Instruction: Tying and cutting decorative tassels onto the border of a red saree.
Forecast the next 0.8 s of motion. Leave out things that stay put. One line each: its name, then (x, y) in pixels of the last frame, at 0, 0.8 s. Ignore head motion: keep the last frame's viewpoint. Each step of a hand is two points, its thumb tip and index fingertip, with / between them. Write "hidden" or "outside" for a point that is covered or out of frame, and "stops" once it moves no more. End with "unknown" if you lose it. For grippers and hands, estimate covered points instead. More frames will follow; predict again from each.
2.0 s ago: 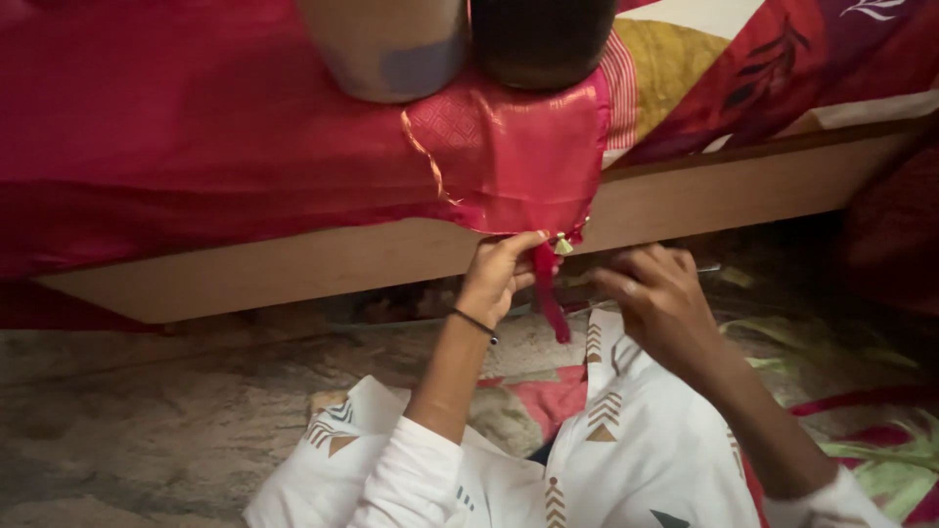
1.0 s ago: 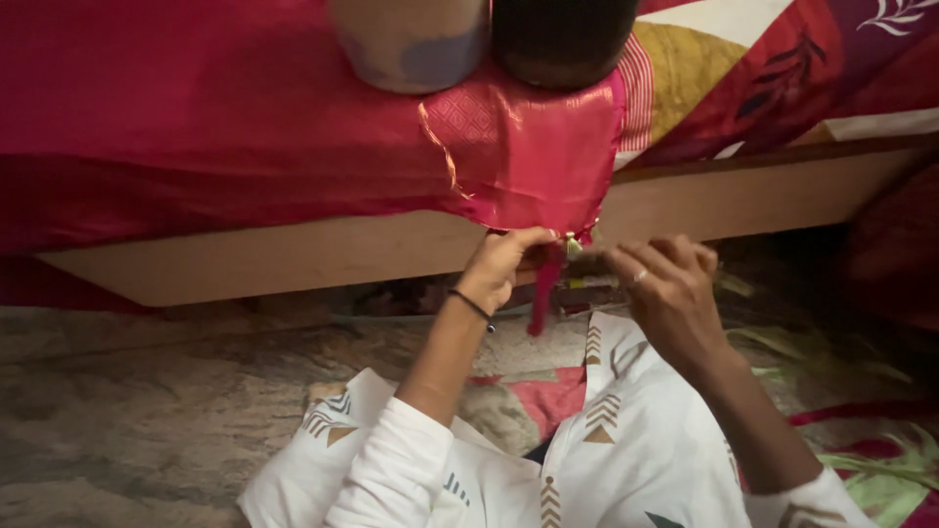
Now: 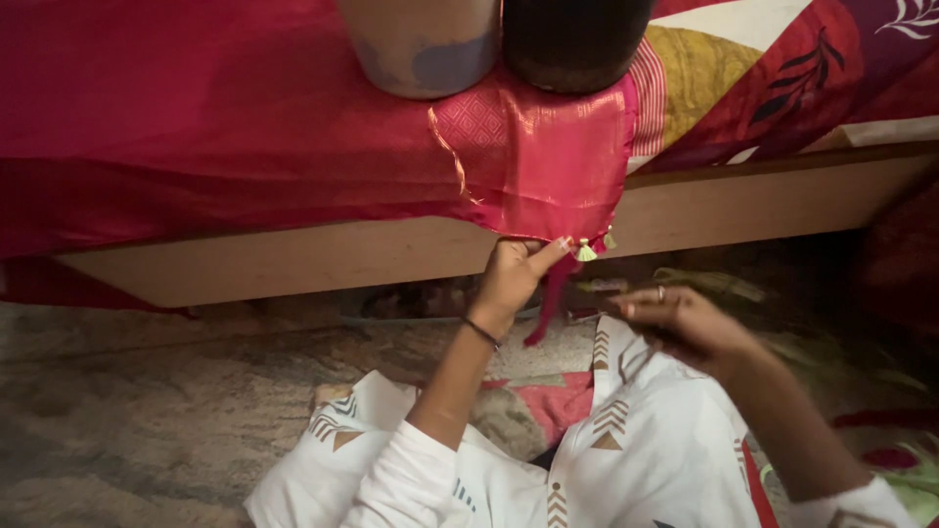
brown comb: (616, 312) (570, 455)
left hand: (565, 243)/(572, 245) (568, 268)/(568, 253)
right hand: (629, 319)/(616, 315) (577, 246)/(561, 256)

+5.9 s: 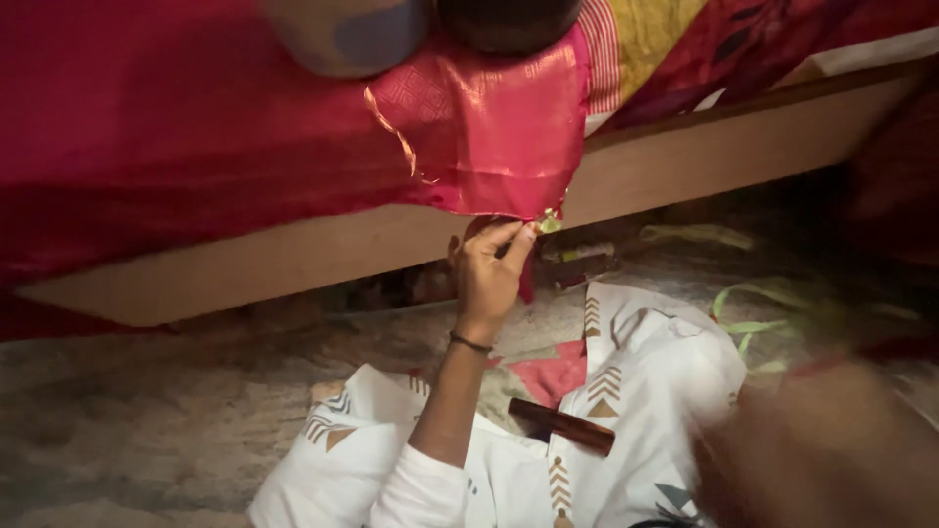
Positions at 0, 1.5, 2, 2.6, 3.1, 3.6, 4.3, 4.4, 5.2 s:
left hand: (529, 227)/(528, 221) (536, 237)/(536, 238) (532, 228)/(534, 227) (535, 229)/(527, 225) (527, 229)/(528, 226) (527, 227)/(522, 226) (526, 224)/(526, 223) (528, 226)/(525, 223) (530, 231)/(524, 231)

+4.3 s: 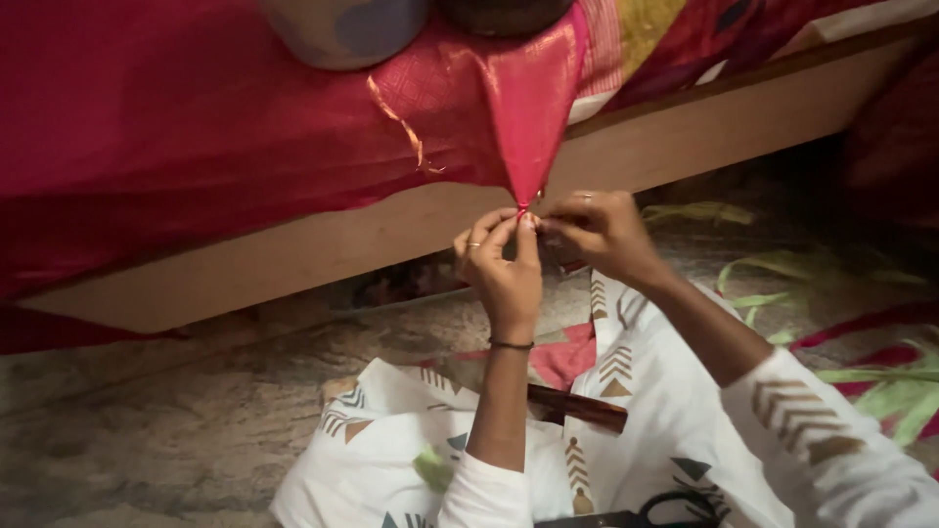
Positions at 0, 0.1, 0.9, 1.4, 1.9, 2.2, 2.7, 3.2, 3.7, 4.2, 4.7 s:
pink silk thread bundle: hidden hidden (540, 279) (525, 265) (540, 268) (539, 272) (530, 267) (535, 258) (532, 267) (528, 268) (547, 275)
right hand: (544, 228)/(539, 217) (556, 225)/(553, 213) (548, 217)/(541, 220) (545, 212)/(537, 216) (544, 211)/(543, 206) (538, 227)/(534, 211) (551, 225)/(550, 228) (554, 230)/(540, 205) (550, 220)/(551, 220) (558, 222)/(558, 223) (556, 209)/(550, 197)

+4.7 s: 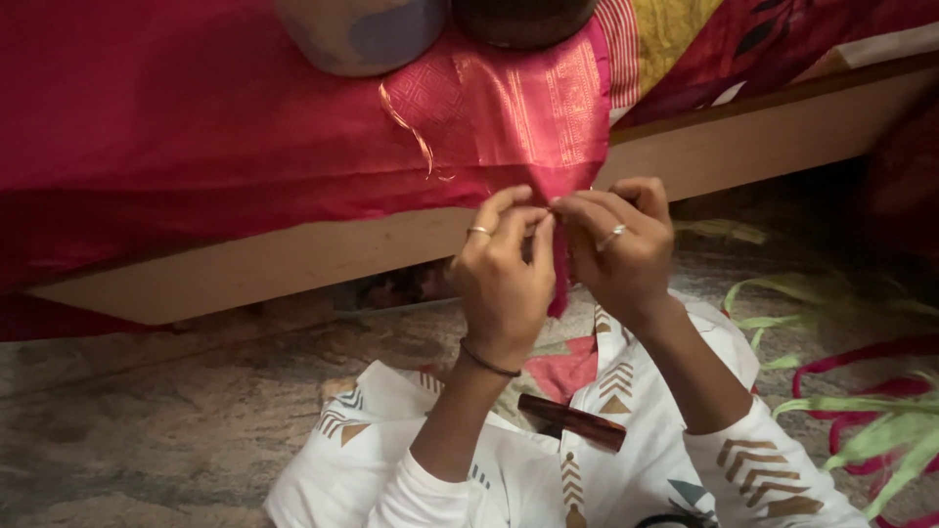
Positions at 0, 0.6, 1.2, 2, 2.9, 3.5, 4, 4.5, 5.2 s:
red saree with gold border: (478, 125) (480, 127) (482, 130) (493, 126) (483, 122) (489, 129) (498, 121) (489, 120) (473, 119)
black-handled scissors: (668, 522) (668, 522) (668, 522) outside (671, 348) (661, 332) (700, 334) (738, 279) (695, 237)
pink silk thread bundle: (559, 282) (552, 274) (559, 278) (551, 226) (540, 279) (557, 281) (555, 234) (558, 266) (547, 280)
left hand: (548, 220)/(541, 215) (548, 218)/(546, 218) (549, 200)/(572, 215) (568, 208)/(541, 214) (514, 230)/(524, 231) (524, 236)/(527, 236) (539, 201)/(534, 188) (559, 218)/(572, 221) (541, 234)/(557, 238)
right hand: (572, 214)/(567, 201) (574, 225)/(568, 220) (588, 191)/(586, 188) outside (713, 409)/(716, 412) (687, 370)/(696, 386) (728, 372)/(741, 389) (746, 340)/(786, 316) (743, 287)/(728, 226)

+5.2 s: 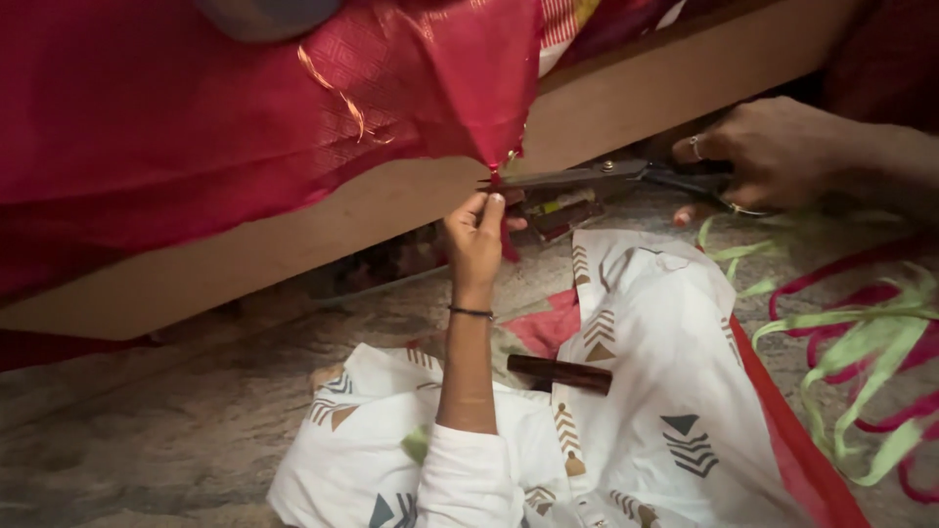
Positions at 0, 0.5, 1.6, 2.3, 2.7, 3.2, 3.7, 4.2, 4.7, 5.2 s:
black-handled scissors: (638, 170) (635, 174) (661, 488) (626, 420) stops
pink silk thread bundle: (506, 238) (504, 260) (485, 245) (565, 303) (583, 310) stops
left hand: (498, 193)/(515, 196) (497, 194)/(515, 199) (472, 205)/(489, 199) (409, 249)/(416, 243) (426, 226)/(432, 224) (503, 158)/(503, 146) (484, 176)/(501, 166) (511, 169)/(513, 163) (503, 158)/(500, 140) (498, 156)/(501, 144)
right hand: (701, 219)/(682, 161) (697, 225)/(674, 157) (721, 499)/(686, 472) (619, 334)/(621, 343) (635, 326)/(649, 321) (532, 208)/(529, 203) (578, 126)/(563, 118) (545, 144)/(545, 136) (554, 170)/(558, 146) (575, 116)/(572, 109)

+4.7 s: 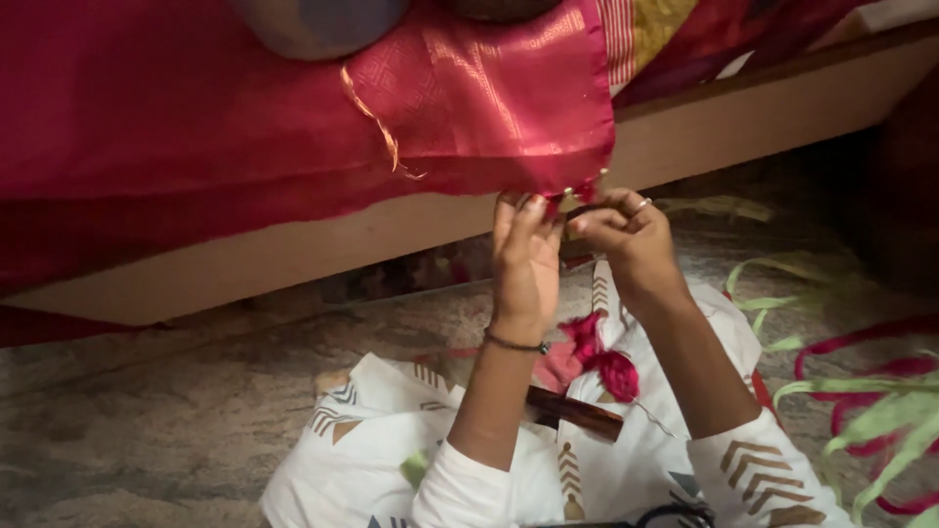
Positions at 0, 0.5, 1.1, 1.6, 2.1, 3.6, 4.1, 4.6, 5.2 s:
black-handled scissors: (653, 518) (653, 518) (653, 518) (653, 518) (653, 518) (707, 263) (699, 248) (693, 259) (690, 255)
left hand: (537, 202)/(536, 182) (532, 199)/(536, 185) (584, 203)/(582, 194) (562, 191)/(590, 180) (585, 195)/(587, 188) (541, 201)/(541, 192) stops
right hand: (589, 216)/(596, 190) (620, 164)/(617, 155) (603, 195)/(610, 184) (640, 170)/(626, 164) (636, 185)/(626, 183) (750, 284)/(763, 262) (752, 268)/(759, 243) (734, 273)/(715, 227) (736, 269)/(733, 239)

